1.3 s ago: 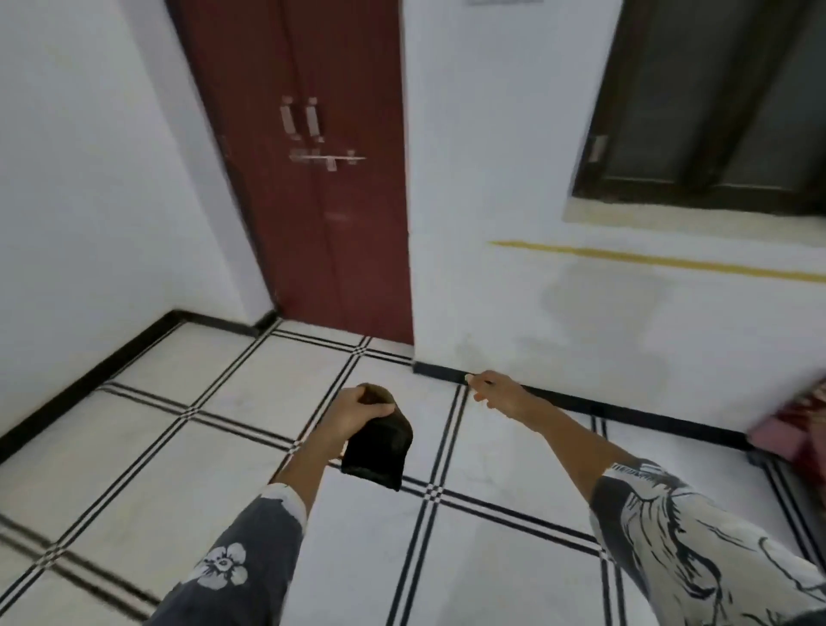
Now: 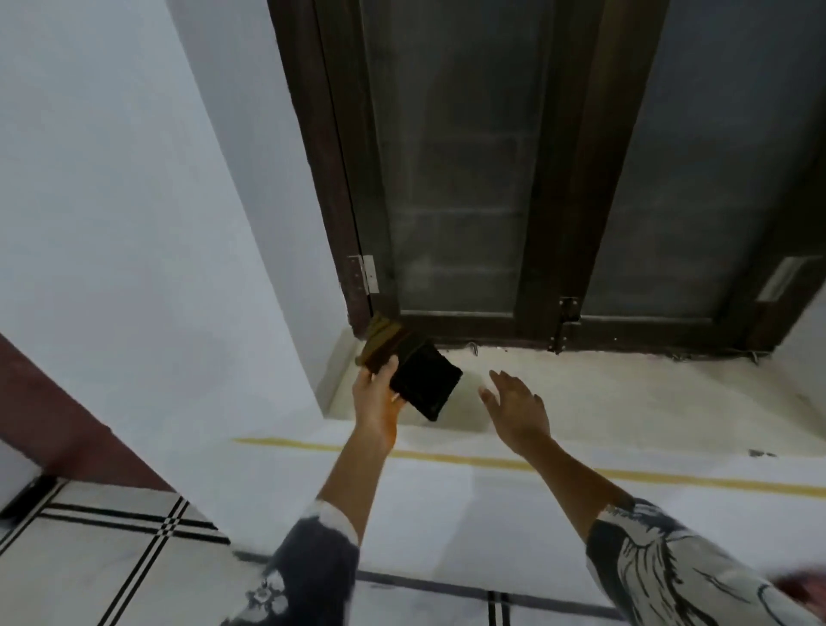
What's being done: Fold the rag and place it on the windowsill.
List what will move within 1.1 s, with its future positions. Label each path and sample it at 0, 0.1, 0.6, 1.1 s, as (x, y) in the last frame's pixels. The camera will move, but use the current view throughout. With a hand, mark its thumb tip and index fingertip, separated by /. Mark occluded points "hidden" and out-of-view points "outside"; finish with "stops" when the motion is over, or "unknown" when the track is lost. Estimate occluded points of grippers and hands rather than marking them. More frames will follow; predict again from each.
black and olive striped rag: (410, 365) (399, 377) (398, 385) (400, 390)
left hand: (400, 362)/(394, 355) (410, 386)/(402, 385) (408, 391)/(404, 408) (376, 401)/(374, 416)
right hand: (484, 387)/(493, 368) (477, 392)/(484, 369) (450, 383)/(461, 390) (447, 395)/(467, 396)

